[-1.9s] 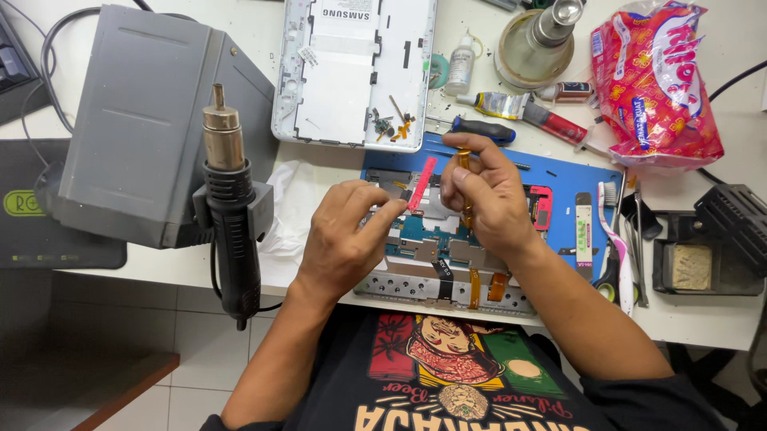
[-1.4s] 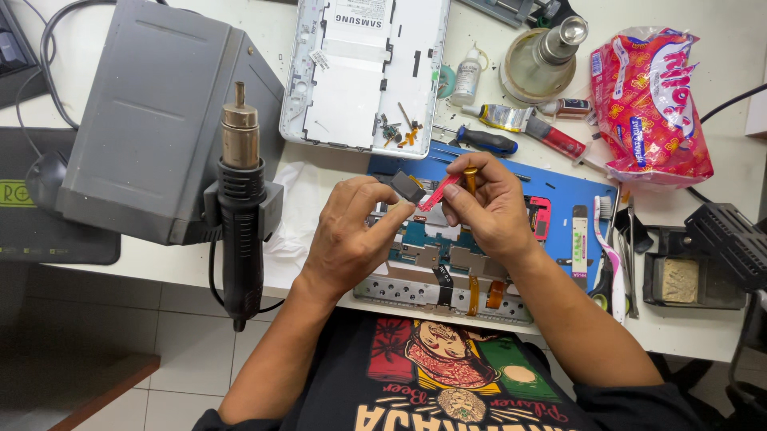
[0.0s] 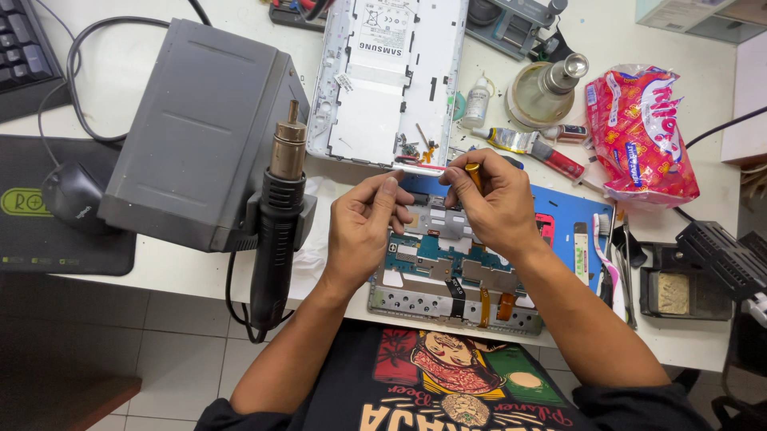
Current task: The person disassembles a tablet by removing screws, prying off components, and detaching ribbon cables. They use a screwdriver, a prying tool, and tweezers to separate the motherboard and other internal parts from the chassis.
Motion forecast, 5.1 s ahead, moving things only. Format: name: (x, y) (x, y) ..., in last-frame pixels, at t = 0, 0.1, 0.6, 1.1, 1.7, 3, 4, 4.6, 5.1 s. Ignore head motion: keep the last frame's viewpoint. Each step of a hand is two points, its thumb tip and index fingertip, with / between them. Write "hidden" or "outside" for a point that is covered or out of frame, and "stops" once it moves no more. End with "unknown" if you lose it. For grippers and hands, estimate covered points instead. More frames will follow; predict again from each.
gold precision screwdriver: (473, 175) (471, 175) (465, 167) (442, 149) (448, 149) (569, 237) (564, 233) stops
red L-shaped speaker module: (419, 169) (417, 169) (407, 155) (406, 121) (428, 113) (434, 114) stops
left hand: (390, 181)/(404, 173) (390, 181)/(403, 174) (395, 192)/(406, 182) (409, 204)/(418, 198) (426, 211)/(432, 202) (533, 233)/(532, 210) (528, 235)/(530, 213) (529, 233)/(538, 211) (529, 239)/(538, 211)
right hand: (453, 171)/(449, 168) (450, 172)/(445, 170) (437, 160)/(440, 160) (433, 141)/(430, 143) (443, 145)/(442, 137) (561, 233)/(553, 229) (547, 232)/(554, 218) (544, 231)/(553, 225) (549, 234)/(552, 226)

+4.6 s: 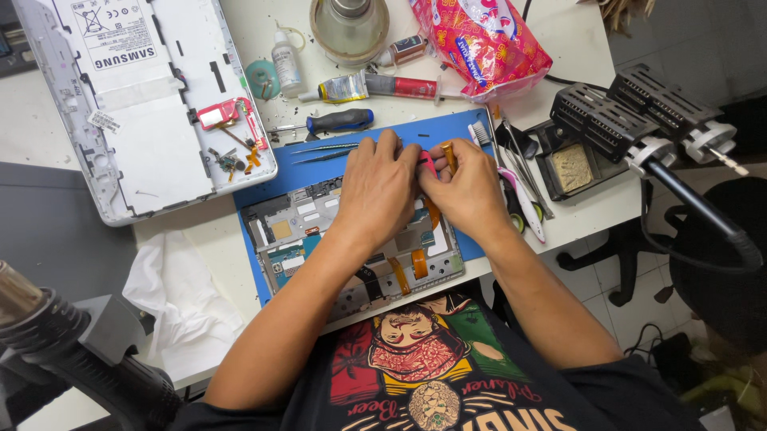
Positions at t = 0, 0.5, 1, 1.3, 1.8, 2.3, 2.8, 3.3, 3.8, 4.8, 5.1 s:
gold precision screwdriver: (449, 156) (452, 160) (450, 160) (452, 161) (470, 158) (446, 158) (455, 180) stops
red L-shaped speaker module: (427, 162) (425, 167) (425, 173) (427, 175) (430, 183) stops
flat metal pry tool with label: (469, 195) (469, 195) (469, 195) (469, 195) (469, 195) (469, 195) (469, 195) (481, 166) (481, 132) (437, 136) (434, 113)
left hand: (415, 180)/(414, 153) (419, 185)/(415, 151) (420, 195)/(414, 158) (419, 194)/(414, 158) (419, 200)/(411, 163) (417, 191)/(409, 178) (425, 191)/(420, 176) (413, 192)/(413, 177) (412, 199)/(404, 171) stops
right hand: (428, 171)/(434, 160) (430, 174)/(431, 163) (432, 178)/(430, 165) (436, 180)/(428, 160) (461, 137)/(444, 121) (432, 141)/(436, 112) (472, 179)/(485, 150) (477, 183)/(482, 151) (472, 140)/(467, 136) (424, 150)/(420, 151) (423, 138)/(423, 135)

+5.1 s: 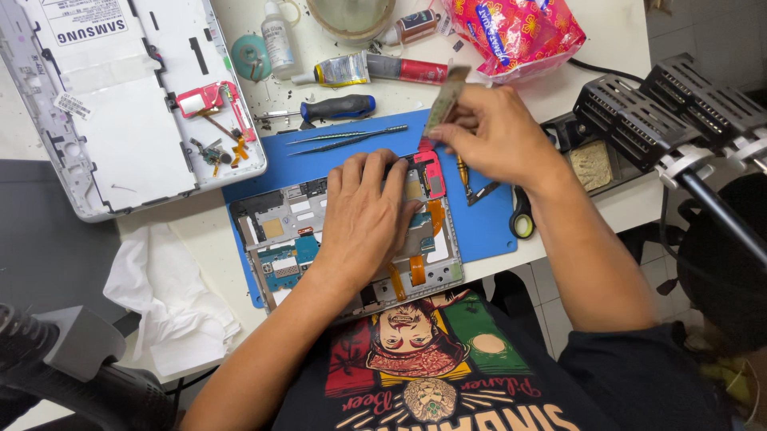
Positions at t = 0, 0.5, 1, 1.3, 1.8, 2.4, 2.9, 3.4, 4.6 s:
red L-shaped speaker module: (431, 174) (431, 174) (431, 174) (431, 174) (417, 212) (487, 205) (489, 202) (467, 197) (208, 103)
flat metal pry tool with label: (443, 105) (415, 107) (405, 113) (400, 114) (423, 120) (431, 112) (444, 108) (447, 105) (384, 134)
left hand: (417, 201)/(404, 165) (420, 208)/(411, 159) (413, 208)/(410, 165) (416, 209)/(408, 168) (395, 222)/(412, 163) (422, 210)/(414, 164) (478, 226)/(459, 219) (452, 223)/(442, 213) (198, 138)/(197, 134)
right hand: (430, 129)/(431, 125) (418, 140)/(437, 125) (428, 132)/(437, 126) (442, 128)/(435, 134) (429, 147)/(434, 140) (427, 145)/(422, 130) (431, 140)/(431, 129) (435, 134)/(434, 117) (393, 158)/(382, 146)

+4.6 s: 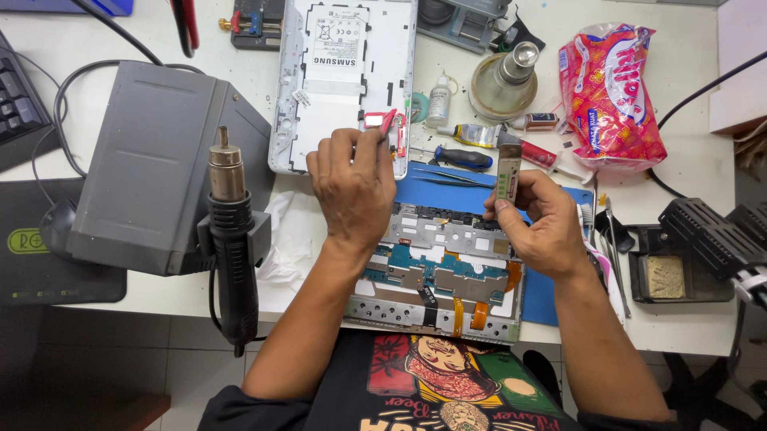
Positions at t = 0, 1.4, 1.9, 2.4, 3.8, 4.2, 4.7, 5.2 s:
flat metal pry tool with label: (506, 180) (496, 198) (500, 200) (505, 201) (519, 209) stops
teal motherboard: (434, 271) (452, 275) (453, 281) (446, 229) (467, 229) (464, 234) (440, 246) (440, 246)
wide bent orange ribbon cable: (491, 299) (491, 299) (491, 299) (491, 299) (487, 292) (489, 303) (509, 345) (510, 359)
left hand: (379, 140)/(381, 138) (437, 291)/(432, 259) (436, 288)/(426, 272) (418, 238)/(406, 236) (452, 238)/(446, 222) (455, 250)/(451, 217) (471, 316)/(470, 311) (475, 327)/(470, 323)
right hand: (499, 204)/(495, 191) (523, 212)/(512, 200) (525, 210)/(515, 199) (528, 210)/(523, 198) (506, 296)/(483, 288) (499, 328)/(481, 314) (502, 351)/(502, 343) (505, 364)/(506, 362)

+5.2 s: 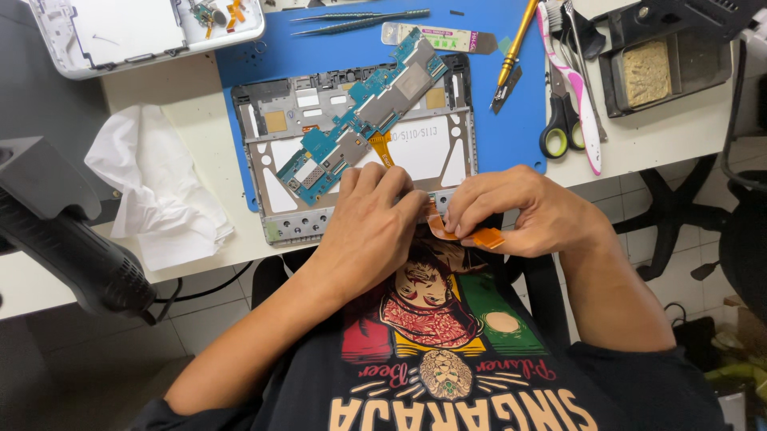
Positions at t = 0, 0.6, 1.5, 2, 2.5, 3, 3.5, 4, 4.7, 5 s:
wide bent orange ribbon cable: (463, 235) (465, 236) (458, 240) (477, 190) (386, 121) (341, 83) outside outside outside outside
left hand: (423, 210)/(419, 208) (427, 203)/(420, 202) (426, 216)/(428, 216) (375, 207)/(394, 189) (380, 198)/(372, 174) (306, 151)/(320, 168) (262, 154)/(253, 118) (276, 174)/(279, 146) (375, 163)/(380, 137) (399, 149)/(412, 128)
right hand: (461, 241)/(461, 239) (460, 242)/(463, 237) (456, 248)/(454, 242) (459, 195)/(463, 191) (384, 130)/(380, 81) (339, 114)/(320, 64) (245, 52)/(243, 51) (194, 6)/(207, 10) (391, 78)/(387, 64) (498, 62)/(523, 24)

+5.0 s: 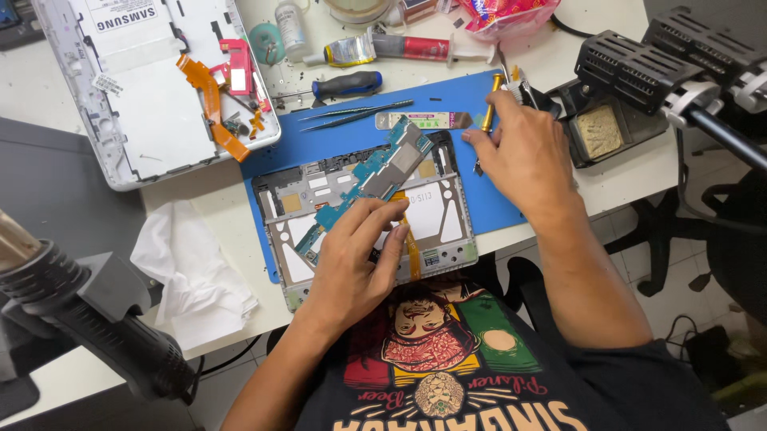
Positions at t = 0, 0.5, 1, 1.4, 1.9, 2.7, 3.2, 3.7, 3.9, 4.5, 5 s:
gold precision screwdriver: (489, 117) (492, 114) (504, 104) (504, 106) (530, 97) (372, 242) (372, 270) (376, 272) (369, 295) (368, 314) hidden
small dark metal blade: (482, 164) (486, 156) (487, 149) (481, 133) (471, 150) (456, 178) stops
left hand: (401, 224)/(409, 204) (478, 193)/(464, 162) (480, 149)/(487, 154) (478, 137)/(480, 147) (483, 160)/(478, 161) (352, 294)/(346, 269) (358, 292)/(348, 272) (360, 293)/(349, 272) (359, 291)/(350, 270) (359, 289)/(347, 268) (366, 279)/(348, 257)
right hand: (473, 134)/(489, 103) (493, 135)/(507, 86) (498, 131)/(493, 112) (484, 156)/(490, 124) (504, 132)/(513, 110) (374, 266)/(358, 209) (379, 283)/(369, 251) (381, 283)/(372, 256) (374, 298)/(366, 294) (376, 325)/(360, 331) (373, 300)/(358, 311)

